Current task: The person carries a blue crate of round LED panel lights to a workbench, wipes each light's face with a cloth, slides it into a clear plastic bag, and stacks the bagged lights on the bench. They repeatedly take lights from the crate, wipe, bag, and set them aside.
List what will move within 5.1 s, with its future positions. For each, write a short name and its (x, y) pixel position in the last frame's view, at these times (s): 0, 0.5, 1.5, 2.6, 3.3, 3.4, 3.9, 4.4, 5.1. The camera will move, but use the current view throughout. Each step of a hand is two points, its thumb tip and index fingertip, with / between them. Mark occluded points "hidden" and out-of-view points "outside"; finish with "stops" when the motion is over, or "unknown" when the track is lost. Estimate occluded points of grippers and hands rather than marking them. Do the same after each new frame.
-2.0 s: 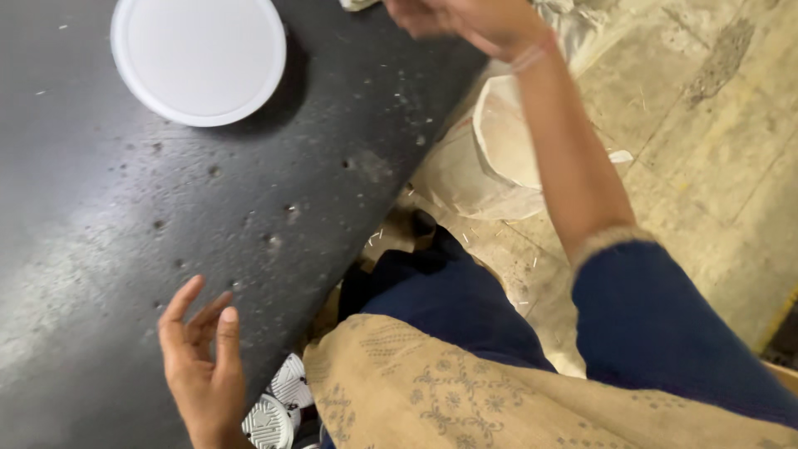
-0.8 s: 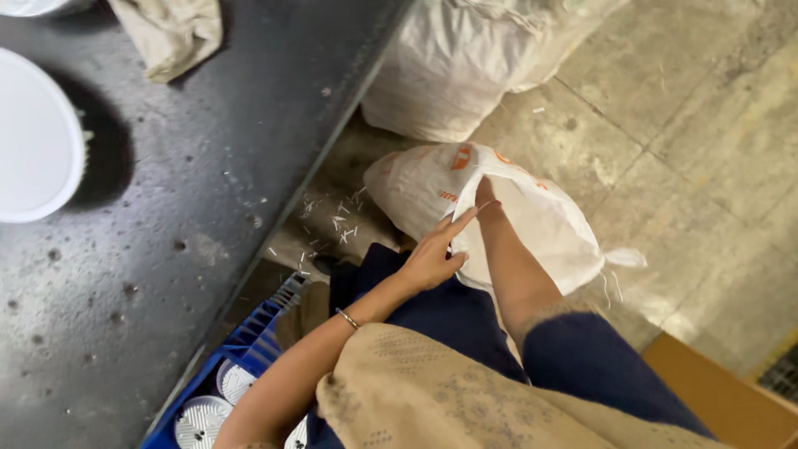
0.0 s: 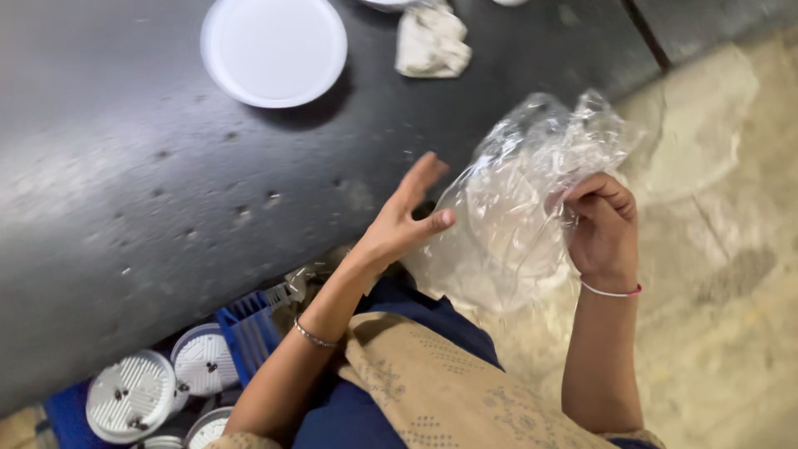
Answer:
round white LED panel light: (274, 45) (274, 45) (274, 45) (275, 42) (310, 139) (293, 140) (257, 140) (246, 167) (167, 167)
clear plastic bag: (524, 200) (218, 166) (137, 178) (116, 128) (139, 137) (129, 143) (124, 112) (167, 159) (180, 180)
left hand: (453, 218)/(431, 155) (122, 164)/(129, 156) (225, 168)/(142, 135) (159, 147)/(128, 133) (228, 128)/(208, 97) (236, 129)/(212, 101) (232, 151)/(216, 123) (255, 150)/(238, 106) (133, 258)/(107, 196)
right hand: (574, 202)/(573, 195) (329, 97)/(314, 82) (241, 120)/(233, 123) (309, 115)/(279, 70) (354, 89)/(341, 93) (343, 100)/(330, 106) (307, 123)/(293, 119) (298, 124)/(289, 122) (246, 156)/(235, 154)

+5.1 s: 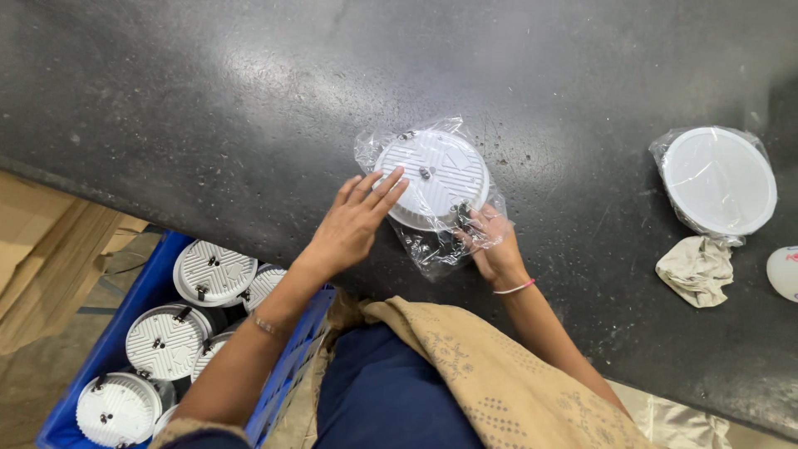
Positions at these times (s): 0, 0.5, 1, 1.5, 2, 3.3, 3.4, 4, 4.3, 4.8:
round white LED panel light: (430, 178) (456, 195) (456, 267) (466, 271) (450, 273) (733, 157) (737, 167) hidden hidden hidden
clear plastic bag: (431, 193) (472, 185) (466, 258) (471, 262) (451, 263) (734, 163) (738, 172) hidden hidden hidden
white woven sack: (564, 379) (564, 379) (564, 379) (564, 379) (564, 379) (564, 379) (564, 379) (564, 379) (564, 379) (563, 416)
crumpled off-white cloth: (696, 269) (696, 269) (696, 269) (696, 269) (696, 269) (696, 269) (696, 269) (695, 276) (713, 335) (713, 335)
left hand: (366, 217)/(404, 177) (424, 184)/(428, 169) (462, 212)/(459, 198) (499, 225)/(480, 200) (473, 228)/(480, 169) (335, 218)/(332, 173) (330, 225)/(330, 181) (349, 247)/(361, 223) (408, 299)/(423, 279) (448, 398)/(459, 376)
right hand: (474, 210)/(464, 201) (609, 182)/(590, 171) (494, 236)/(478, 219) (489, 215)/(473, 211) (484, 219)/(469, 216) (688, 186)/(727, 162) (683, 190)/(712, 167) (691, 285)/(705, 275) (762, 391)/(769, 408) (533, 435)/(525, 426)

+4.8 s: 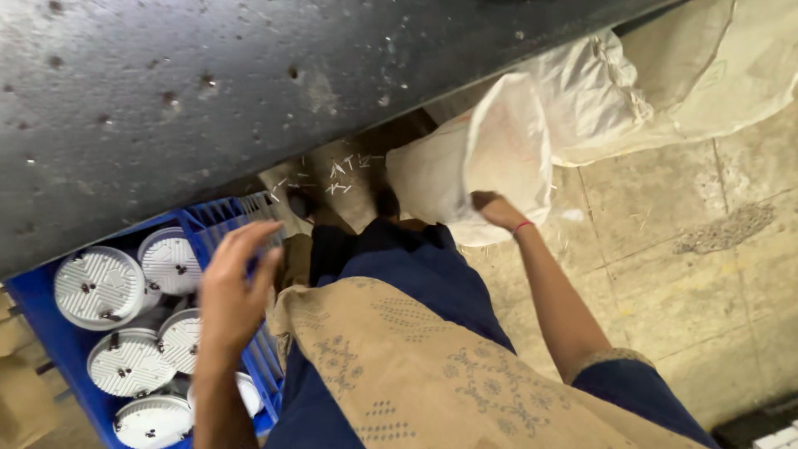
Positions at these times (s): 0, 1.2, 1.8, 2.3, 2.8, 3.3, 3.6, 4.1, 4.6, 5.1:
white woven sack: (480, 162) (552, 230) (472, 174) stops
clear plastic bag: hidden hidden (523, 107) (242, 111) (26, 118) (13, 146) outside (117, 184) (144, 398) outside
left hand: (289, 249)/(286, 221) (513, 222)/(538, 158) (459, 164)/(429, 119) (86, 140)/(109, 127) outside outside outside outside outside outside
right hand: (472, 196)/(465, 194) (497, 158)/(505, 146) (618, 100)/(613, 85) (333, 56)/(315, 49) (117, 165)/outside (140, 81)/(138, 74) (184, 115)/(181, 111) (266, 71)/(240, 103) (253, 238)/(260, 242) (223, 298)/(217, 282)

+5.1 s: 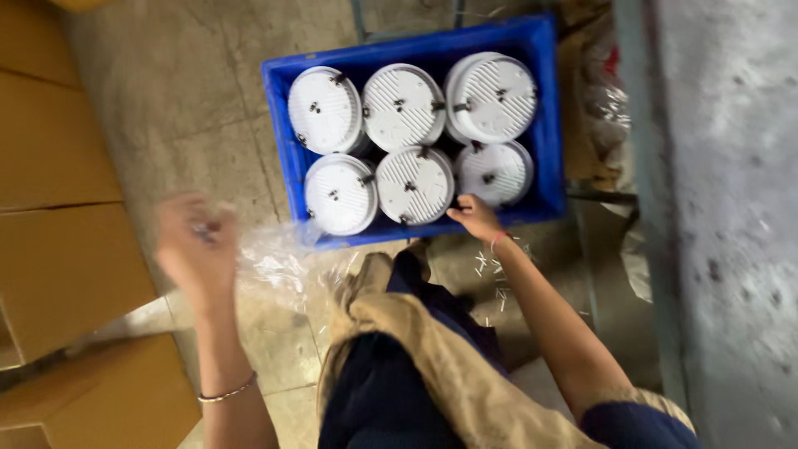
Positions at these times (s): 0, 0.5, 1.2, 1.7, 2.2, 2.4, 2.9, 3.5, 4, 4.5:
clear plastic bag: (281, 262) (317, 247) (287, 273) (500, 255) (730, 316) (759, 323) outside (700, 333) (406, 298) (384, 239)
round white LED panel light: (339, 195) (346, 203) (330, 218) (638, 154) outside outside outside outside outside outside
round white LED panel light: (414, 186) (418, 191) (440, 191) outside outside outside outside outside outside outside
left hand: (230, 216)/(209, 209) (342, 205)/(315, 164) (319, 223)/(303, 195) (590, 171)/(591, 139) outside outside outside outside (451, 263)/(440, 251) (388, 138)/(374, 148)
right hand: (445, 208)/(456, 194) (434, 196)/(442, 181) (458, 215)/(473, 184) outside outside outside outside outside (620, 312)/(623, 292) (502, 142)/(505, 135)

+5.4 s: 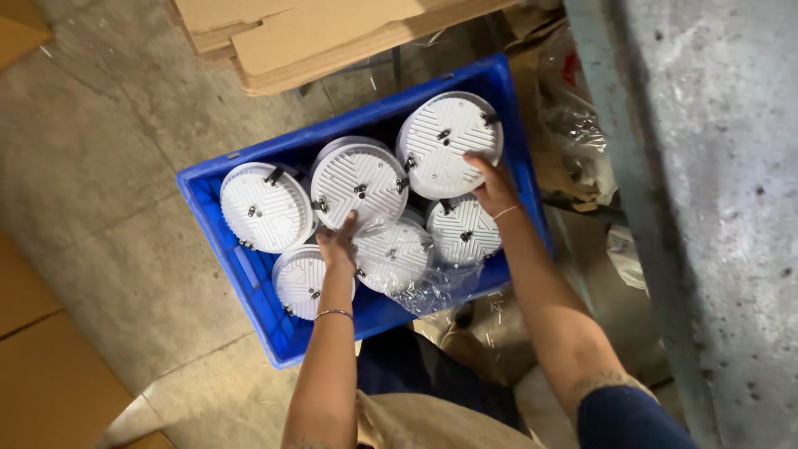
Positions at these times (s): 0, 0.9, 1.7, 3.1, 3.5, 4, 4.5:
clear plastic bag: (418, 268) (365, 290) (655, 306) outside (775, 421) outside outside
round white LED panel light: (359, 188) (341, 222) (792, 112) outside outside stops
round white LED panel light: (450, 143) outside outside outside outside outside outside
round white LED panel light: (354, 175) hidden outside outside stops
round white LED panel light: (451, 133) hidden outside outside stops
left hand: (356, 204)/(335, 214) (332, 256)/(320, 229) (793, 151)/(737, 131) outside (796, 413)/outside unknown
right hand: (463, 154)/(466, 141) outside/(742, 442) outside outside outside outside outside

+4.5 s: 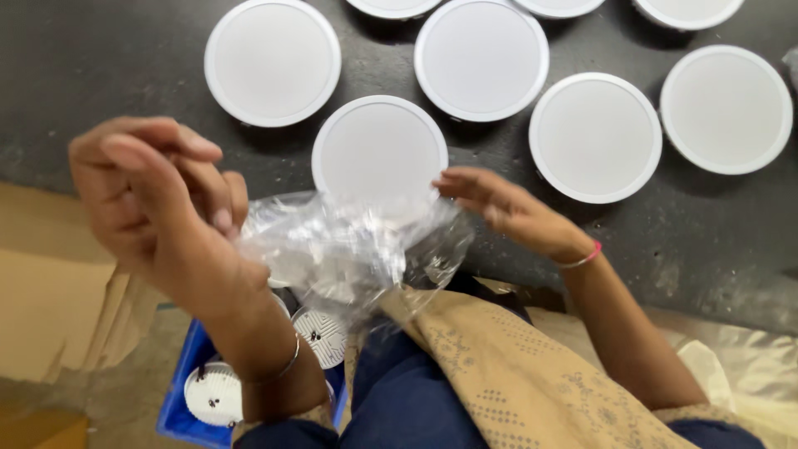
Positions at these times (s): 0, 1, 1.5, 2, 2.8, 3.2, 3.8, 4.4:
clear plastic bag: (355, 256) (513, 248) (529, 266) (568, 208) (548, 194) (519, 204) (617, 177) (614, 210)
round white LED panel light: (595, 137) (598, 136) (601, 203) (720, 228) (660, 255) (622, 262) (657, 227) (618, 198)
left hand: (120, 155)/(180, 158) (542, 296)/(550, 263) (532, 304)/(536, 297) (588, 248)/(631, 200) (604, 249)/(642, 208) (596, 250)/(629, 204) (655, 270)/(709, 231) (583, 237)/(644, 215)
right hand: (475, 214)/(451, 175) (636, 179)/(628, 152) (625, 230)/(609, 218) (793, 207)/(771, 209) (707, 242)/(678, 236) (670, 237)/(648, 227) (691, 229)/(672, 217) (654, 213)/(645, 199)

